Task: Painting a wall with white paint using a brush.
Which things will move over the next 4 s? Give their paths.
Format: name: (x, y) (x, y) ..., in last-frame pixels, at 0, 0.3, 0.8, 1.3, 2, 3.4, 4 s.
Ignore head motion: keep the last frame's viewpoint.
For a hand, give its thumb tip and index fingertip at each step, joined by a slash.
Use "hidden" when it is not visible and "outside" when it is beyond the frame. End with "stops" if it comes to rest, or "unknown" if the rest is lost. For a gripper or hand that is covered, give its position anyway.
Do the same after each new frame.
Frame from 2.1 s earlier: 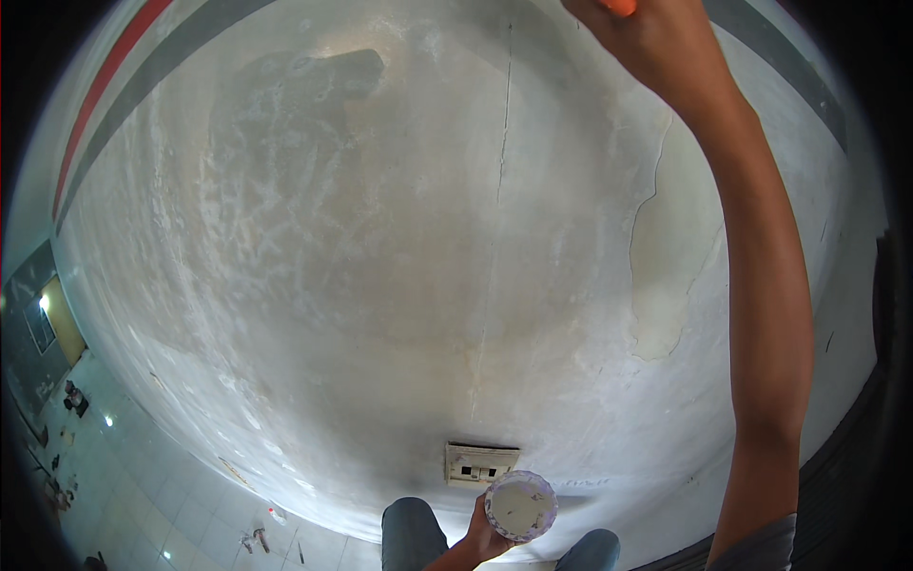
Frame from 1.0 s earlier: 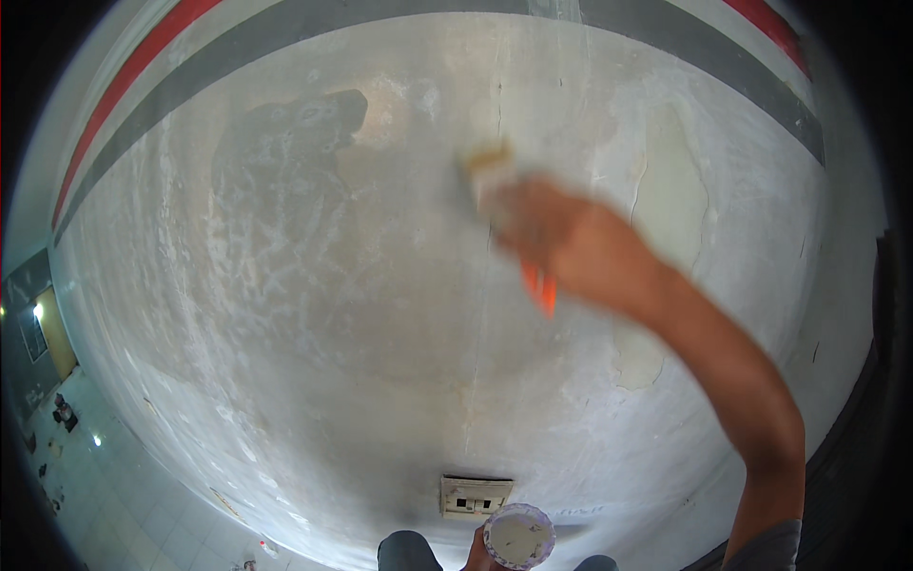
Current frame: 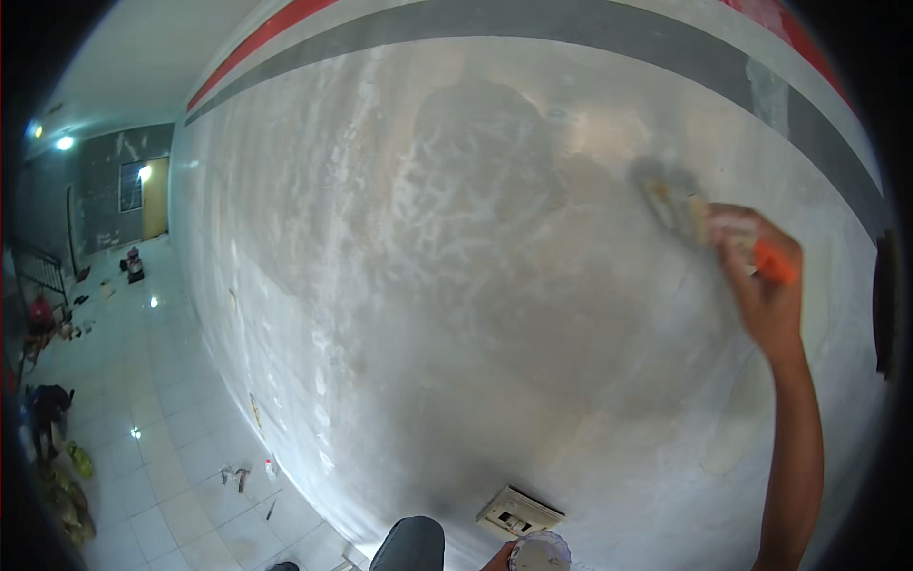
paintbrush with orange-tipped wooden handle: (722, 230) (837, 245) (821, 424) (716, 509) (673, 549) (772, 445) (761, 443)
small purple-rimmed paint cup: (541, 555) (531, 540) (533, 528) (533, 542) (535, 560) (518, 555) (521, 558)
left hand: (518, 538)/(552, 551) (504, 532)/(541, 545) (511, 530)/(544, 543) (506, 528)/(542, 540) (510, 532)/(549, 546) (504, 534)/(531, 539) (502, 530)/(536, 543)
right hand: (722, 239)/(716, 228) (841, 257)/(844, 242) (828, 458)/(829, 439) (717, 536)/(717, 521) (680, 564)/(681, 548) (761, 466)/(770, 455) (743, 474)/(750, 458)

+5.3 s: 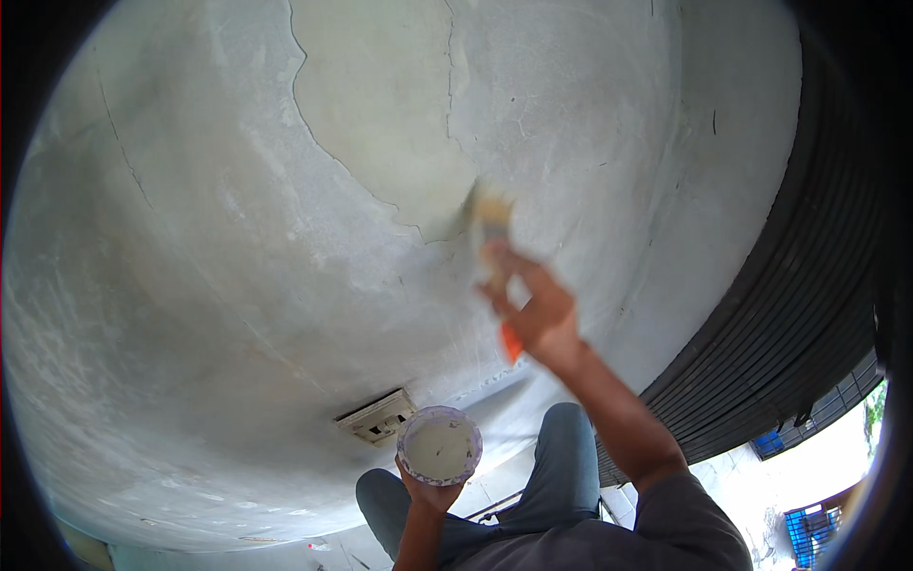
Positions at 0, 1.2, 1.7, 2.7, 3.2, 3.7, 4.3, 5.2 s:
paintbrush with orange-tipped wooden handle: (496, 264) (475, 448) (486, 453) (510, 428) (518, 424) (547, 362) (545, 354) (560, 252)
small purple-rimmed paint cup: (439, 447) (451, 444) (461, 445) (464, 440) (464, 428) (483, 378) (482, 372) (478, 371)
left hand: (397, 445)/(437, 421) (401, 450)/(441, 421) (417, 445)/(455, 422) (421, 443)/(462, 415) (415, 429)/(465, 401) (431, 380)/(479, 351) (432, 372)/(484, 345) (429, 375)/(474, 350)
right hand: (497, 296)/(489, 274) (479, 455)/(468, 444) (481, 454)/(479, 449) (532, 417)/(523, 415) (528, 435)/(533, 411) (560, 356)/(564, 351) (566, 346)/(557, 347) (554, 268)/(565, 253)

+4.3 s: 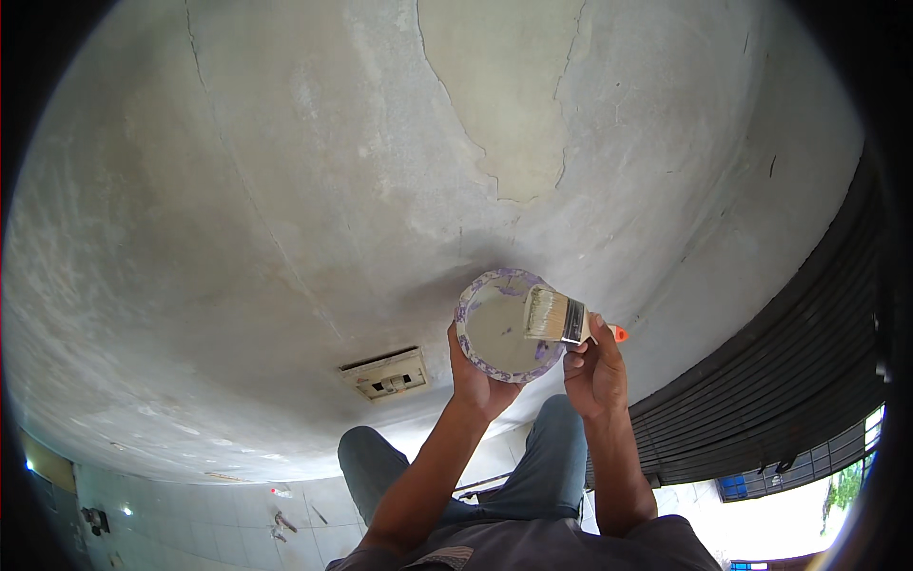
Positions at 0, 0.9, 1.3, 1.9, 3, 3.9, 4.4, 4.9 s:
paintbrush with orange-tipped wooden handle: (576, 321) (624, 215) (547, 243) (549, 254) (596, 256) (688, 201) (497, 201) (600, 103)
small purple-rimmed paint cup: (509, 325) (503, 325) (492, 337) (492, 344) (464, 368) (468, 363) stops
left hand: (457, 315)/(516, 298) (452, 319)/(503, 303) (442, 328)/(490, 310) (444, 335)/(494, 321) (419, 362)/(464, 350) (423, 357)/(469, 344) (432, 355)/(478, 344) (427, 357)/(479, 342)
right hand: (599, 317)/(589, 317) (614, 230)/(629, 217) (546, 268)/(550, 246) (545, 282)/(548, 255) (588, 277)/(588, 263) (673, 206)/(680, 190) (500, 221)/(501, 199) (621, 136)/(613, 113)

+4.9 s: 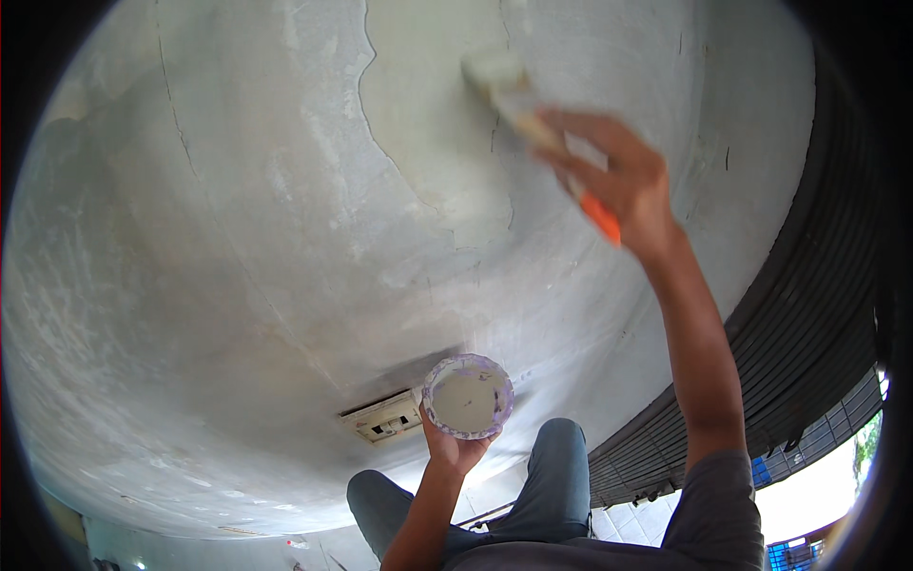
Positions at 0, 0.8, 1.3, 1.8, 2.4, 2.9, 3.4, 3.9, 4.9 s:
paintbrush with orange-tipped wooden handle: (542, 140) (582, 32) (570, 229) (544, 193) outside (462, 306) (429, 165) (455, 82) (516, 112)
right hand: (566, 167)/(554, 148) (589, 71)/(576, 48) (583, 239)/(571, 234) (556, 219)/(547, 181) outside (491, 311)/(474, 316) (470, 195)/(455, 187) (462, 103)/(444, 98) (534, 151)/(515, 137)

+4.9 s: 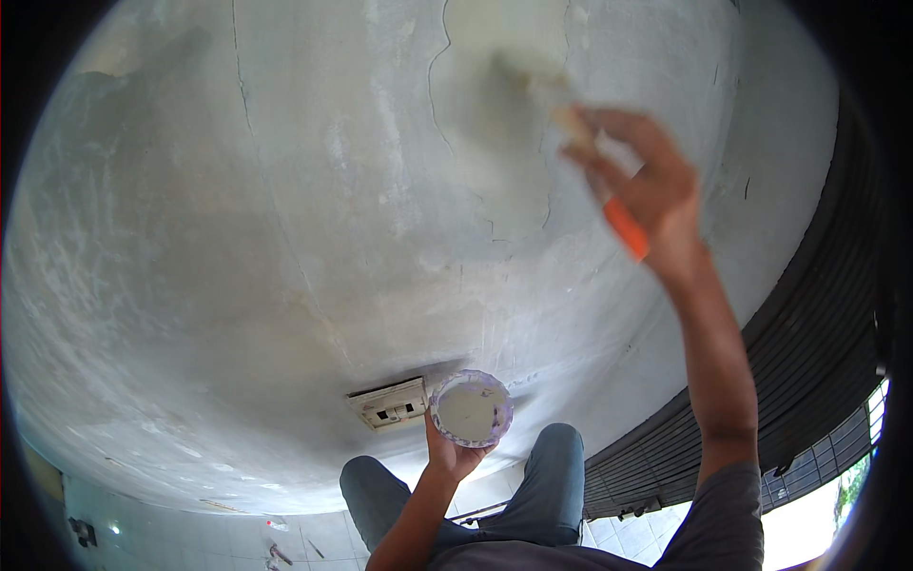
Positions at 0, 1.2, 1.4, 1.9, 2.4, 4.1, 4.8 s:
paintbrush with orange-tipped wooden handle: (578, 136) (590, 239) (680, 36) (590, 310) outside (589, 254) (529, 291)
right hand: (588, 175)/(575, 160) (598, 248)/(595, 241) (671, 60)/(667, 41) (602, 305)/(591, 303) (647, 13)/outside (583, 275)/(586, 259) (535, 307)/(533, 294)

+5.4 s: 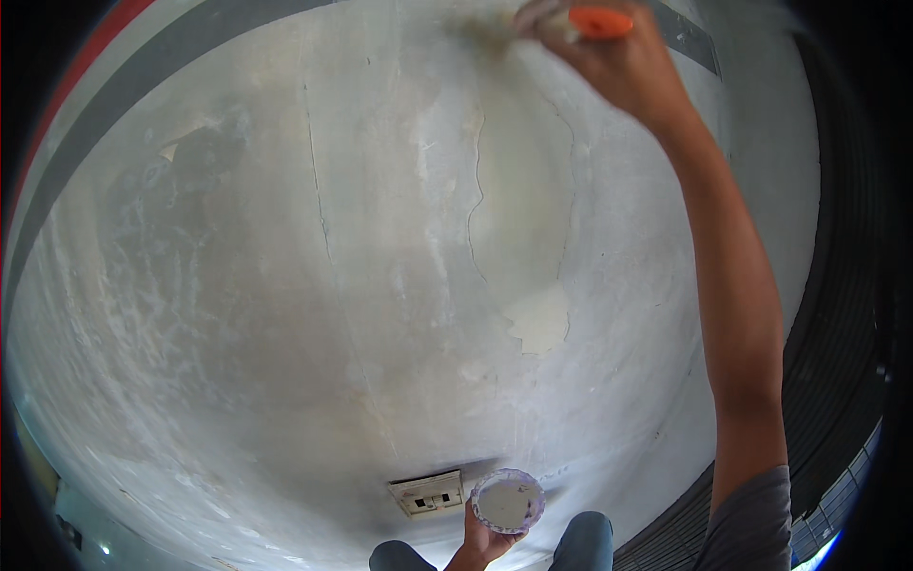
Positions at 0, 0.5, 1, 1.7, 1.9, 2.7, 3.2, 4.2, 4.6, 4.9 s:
paintbrush with orange-tipped wooden handle: (545, 26) (512, 391) (539, 16) outside (458, 111) (377, 105) outside outside outside (601, 3)
right hand: (541, 46)/(532, 31) (520, 378)/(509, 373) (556, 33)/(547, 20) outside (477, 134)/(448, 115) (404, 114)/(365, 99) outside outside outside outside

